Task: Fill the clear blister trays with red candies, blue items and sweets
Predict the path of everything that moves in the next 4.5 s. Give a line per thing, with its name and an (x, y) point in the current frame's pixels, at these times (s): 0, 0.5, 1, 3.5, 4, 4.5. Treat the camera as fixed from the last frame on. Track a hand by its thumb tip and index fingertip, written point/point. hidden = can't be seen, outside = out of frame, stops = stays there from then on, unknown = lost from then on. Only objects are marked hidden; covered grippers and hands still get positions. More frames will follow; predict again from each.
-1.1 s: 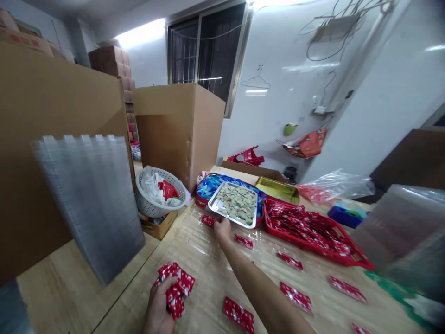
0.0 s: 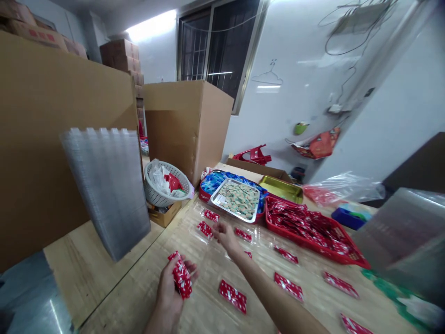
bunch of red candy packets: (181, 276) (181, 287) outside hidden hidden hidden
bunch of red candy packets: hidden hidden hidden hidden (343, 230) (273, 261)
left hand: (180, 258)/(182, 260) (180, 263)/(184, 264) (165, 295)/(177, 303) unknown
right hand: (209, 231)/(212, 233) (193, 258)/(192, 257) (195, 257)/(194, 256) unknown

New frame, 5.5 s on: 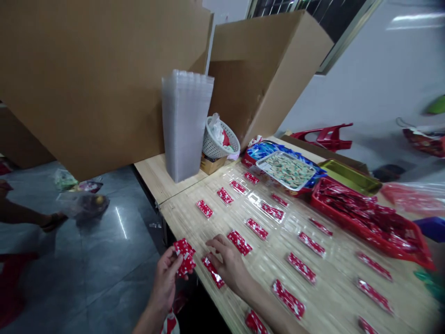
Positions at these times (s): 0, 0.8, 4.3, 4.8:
metal tray of green sweets: (286, 170) (286, 170) (299, 166) (382, 207)
bunch of red candy packets: (184, 257) (170, 255) hidden hidden
left hand: (187, 253)/(187, 249) (168, 252)/(169, 249) unknown
right hand: (210, 255)/(204, 248) (189, 224)/(190, 227) (310, 191)/(316, 186) (403, 241)/(412, 236)

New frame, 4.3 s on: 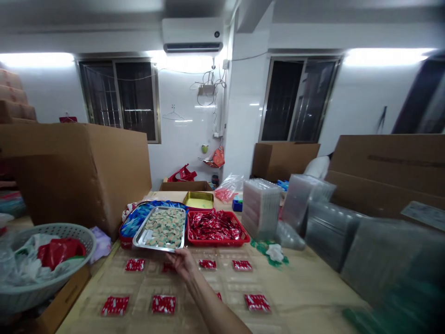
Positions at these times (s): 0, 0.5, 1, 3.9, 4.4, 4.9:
metal tray of green sweets: (162, 228) (213, 227) (222, 227) stops
bunch of blue pens: hidden hidden hidden (155, 212) (147, 222) outside
right hand: (175, 252)/(176, 243) (230, 247)/(230, 241) (235, 248)/(235, 239) unknown

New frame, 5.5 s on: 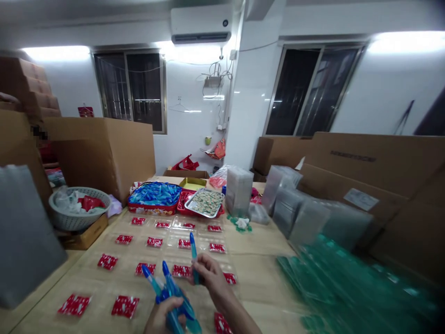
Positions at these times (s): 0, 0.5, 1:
bunch of blue pens: (169, 297) (166, 279) (163, 264)
blue pen: (194, 255) (221, 220) (215, 221)
right hand: (194, 263)/(194, 266) (224, 219)/(227, 222) (223, 211)/(221, 212)

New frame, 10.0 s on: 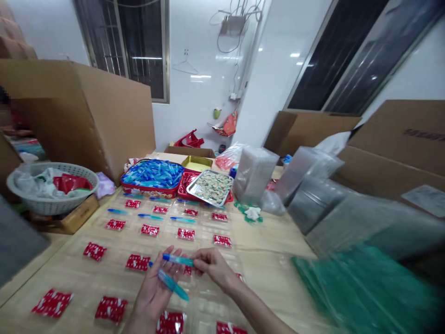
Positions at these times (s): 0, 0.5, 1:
bunch of blue pens: (170, 281) (177, 286) (175, 294)
blue pen: (179, 260) (216, 221) (217, 228)
left hand: (166, 255)/(171, 248) (166, 251)/(180, 253) (157, 257)/(180, 255)
right hand: (191, 263)/(190, 265) (227, 224)/(223, 223) (202, 275)/(199, 280)

